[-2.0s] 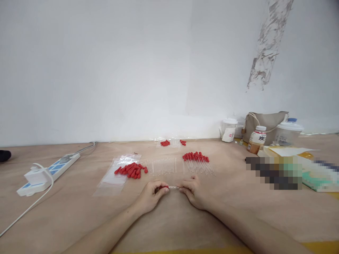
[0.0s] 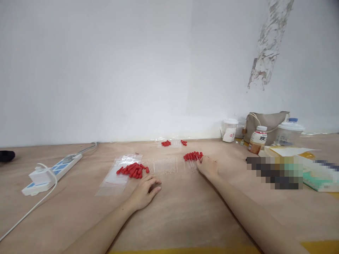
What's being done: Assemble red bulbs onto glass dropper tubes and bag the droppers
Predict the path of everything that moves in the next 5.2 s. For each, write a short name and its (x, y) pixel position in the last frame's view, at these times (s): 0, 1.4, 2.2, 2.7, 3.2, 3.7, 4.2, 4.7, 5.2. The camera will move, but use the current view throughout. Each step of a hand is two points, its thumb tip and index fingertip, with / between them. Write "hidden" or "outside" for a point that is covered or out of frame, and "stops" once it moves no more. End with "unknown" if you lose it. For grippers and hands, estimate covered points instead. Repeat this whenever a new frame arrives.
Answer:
red rubber bulb: (147, 170) (166, 191) (166, 186) (167, 190) (167, 193) (189, 162) hidden hidden hidden
clear glass dropper tube: hidden (186, 176) (176, 187) (177, 190) (177, 192) (194, 169) (191, 165) hidden hidden
left hand: (160, 187)/(162, 185) (162, 192)/(166, 187) (168, 187)/(169, 189) (171, 192)/(172, 196) (171, 195)/(172, 196) (163, 191)/(167, 184) (162, 191)/(168, 183) (162, 189)/(166, 184) (141, 171)/(138, 174)
right hand: (199, 160)/(201, 163) (193, 177)/(189, 178) (184, 187)/(179, 189) (183, 188)/(180, 192) (180, 192)/(180, 198) (196, 169)/(195, 173) (195, 159)/(196, 163) (183, 163)/(183, 162) (178, 166)/(180, 160)

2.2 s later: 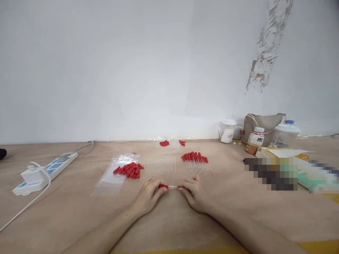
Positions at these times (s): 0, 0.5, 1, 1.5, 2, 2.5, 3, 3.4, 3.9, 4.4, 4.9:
red rubber bulb: (164, 186) (165, 191) (164, 194) (187, 162) hidden hidden hidden hidden hidden hidden hidden
clear glass dropper tube: (174, 187) (175, 190) (174, 193) (193, 170) (189, 165) hidden hidden hidden hidden hidden hidden
red rubber bulb: hidden hidden hidden hidden hidden hidden (134, 171) (150, 172) (160, 189) (162, 185) (163, 187)
clear glass dropper tube: hidden hidden hidden hidden hidden hidden (173, 168) (182, 167) (182, 178) (173, 185) (173, 186)
left hand: (166, 188)/(167, 190) (169, 192)/(170, 196) (169, 195)/(170, 196) (161, 191)/(165, 185) (160, 192)/(165, 184) (159, 189)/(163, 184) (139, 171)/(135, 174) (147, 174)/(147, 175) (162, 189)/(165, 191) (165, 187)/(165, 188) (166, 188)/(167, 192)
right hand: (182, 188)/(177, 190) (181, 189)/(178, 193) (178, 192)/(177, 198) (195, 169)/(193, 174) (193, 159)/(194, 163) (181, 163)/(182, 162) (176, 166)/(178, 161) (185, 169)/(180, 166) (187, 179)/(185, 183) (180, 187)/(176, 189) (179, 188)/(174, 189)

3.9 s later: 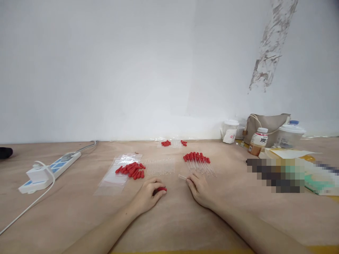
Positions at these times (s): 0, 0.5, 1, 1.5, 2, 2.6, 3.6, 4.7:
red rubber bulb: (162, 188) (164, 185) (165, 187) (166, 189) (166, 191) (201, 158) (201, 156) hidden
clear glass dropper tube: (184, 178) (175, 185) (175, 187) (175, 188) (175, 191) hidden hidden hidden
left hand: (164, 189)/(167, 191) (167, 187)/(167, 188) (168, 188)/(169, 192) (170, 190)/(170, 195) (171, 192)/(170, 195) (162, 186)/(166, 184) (161, 187)/(166, 186) (144, 174)/(142, 175)
right hand: (189, 179)/(187, 184) (182, 187)/(178, 189) (181, 188)/(176, 189) (181, 187)/(177, 190) (179, 190)/(179, 195) (201, 163)/(201, 167) (197, 161)/(199, 162) (174, 164)/(176, 162)

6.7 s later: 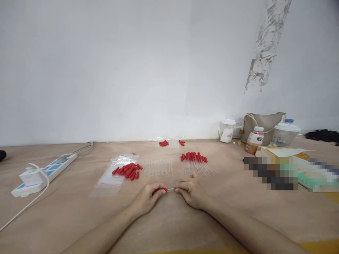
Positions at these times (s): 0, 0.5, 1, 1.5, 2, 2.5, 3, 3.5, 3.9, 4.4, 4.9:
red rubber bulb: (164, 189) (164, 191) (163, 187) (194, 158) (190, 158) hidden hidden hidden hidden hidden hidden
clear glass dropper tube: (172, 188) (173, 190) (171, 187) (198, 166) hidden hidden hidden hidden hidden hidden hidden
red rubber bulb: hidden hidden hidden hidden hidden hidden (136, 174) (149, 174) (156, 187) (161, 185) (164, 192)
clear glass dropper tube: hidden hidden hidden hidden hidden hidden (170, 168) (171, 167) (183, 169) (172, 185) (174, 189)
left hand: (165, 189)/(167, 193) (167, 193)/(168, 195) (166, 189)/(168, 190) (161, 187)/(163, 185) (161, 187)/(163, 189) (161, 188)/(163, 189) (140, 175)/(137, 175) (148, 176)/(148, 178) (158, 188)/(160, 189) (162, 186)/(164, 188) (166, 192)/(169, 196)
right hand: (178, 188)/(174, 192) (176, 190)/(178, 196) (176, 188)/(175, 191) (196, 162)/(195, 167) (191, 159)/(190, 158) (183, 161)/(183, 163) (173, 164)/(174, 163) (174, 165)/(174, 164) (187, 172)/(185, 176) (181, 186)/(176, 188) (181, 188)/(177, 192)

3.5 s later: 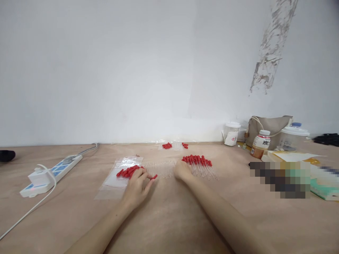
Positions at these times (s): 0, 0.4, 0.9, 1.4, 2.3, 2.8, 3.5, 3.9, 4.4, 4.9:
red rubber bulb: (154, 177) (160, 190) (166, 188) (169, 195) (168, 193) (195, 160) hidden hidden hidden hidden
clear glass dropper tube: (175, 170) (187, 173) (177, 188) (179, 193) (178, 193) (198, 167) hidden hidden hidden hidden
red rubber bulb: hidden hidden hidden hidden hidden hidden hidden (135, 173) (138, 173) (162, 187)
clear glass dropper tube: hidden hidden hidden hidden hidden hidden hidden (171, 170) (177, 165) (184, 180)
left hand: (152, 179)/(152, 180) (163, 191)/(165, 192) (167, 189)/(169, 192) (171, 196)/(173, 200) (170, 195)/(171, 193) (161, 191)/(163, 186) (159, 188)/(160, 186) (137, 173)/(135, 173) (141, 174)/(143, 171) (164, 189)/(165, 190)
right hand: (178, 168)/(178, 166) (192, 176)/(189, 179) (186, 190)/(181, 192) (186, 192)/(182, 196) (185, 194)/(186, 198) (195, 163)/(196, 169) (182, 165)/(184, 168) (173, 166)/(175, 163) (177, 165)/(176, 163) (191, 185)/(186, 185)

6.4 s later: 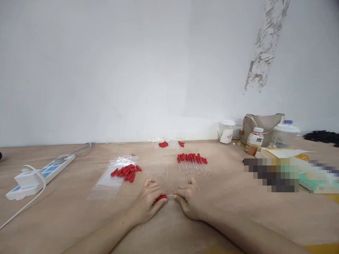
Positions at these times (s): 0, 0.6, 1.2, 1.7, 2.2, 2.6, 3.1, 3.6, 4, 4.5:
red rubber bulb: (162, 197) (174, 171) (190, 159) hidden hidden hidden hidden hidden hidden hidden
clear glass dropper tube: (171, 196) (182, 179) hidden hidden hidden hidden hidden hidden hidden hidden
red rubber bulb: hidden hidden hidden hidden hidden hidden (156, 164) (157, 182) (156, 187) (159, 187)
clear glass dropper tube: hidden hidden hidden (166, 169) (171, 168) (185, 170) (191, 170) (184, 174) (170, 184) (169, 187)
pile of red rubber bulbs: (127, 172) (127, 172) (128, 172) (131, 171) (138, 167) (146, 168) (144, 170) stops
stack of clear plastic bags: (110, 178) (110, 178) (110, 178) (106, 175) (113, 175) (117, 175) stops
left hand: (166, 198)/(167, 199) (156, 187)/(158, 176) (136, 178)/(132, 172) (132, 168)/(129, 162) (147, 167)/(148, 161) (152, 169)/(151, 162) (158, 163)/(157, 163) (158, 184)/(160, 176) (159, 190)/(157, 188) (162, 189)/(162, 191)
right hand: (176, 196)/(178, 202) (186, 180)/(185, 185) (189, 160)/(192, 165) (169, 168)/(169, 168) (175, 171)/(173, 170) (189, 173)/(185, 171) (195, 173)/(190, 170) (188, 175)/(185, 177) (178, 185)/(174, 188) (177, 187)/(172, 190)

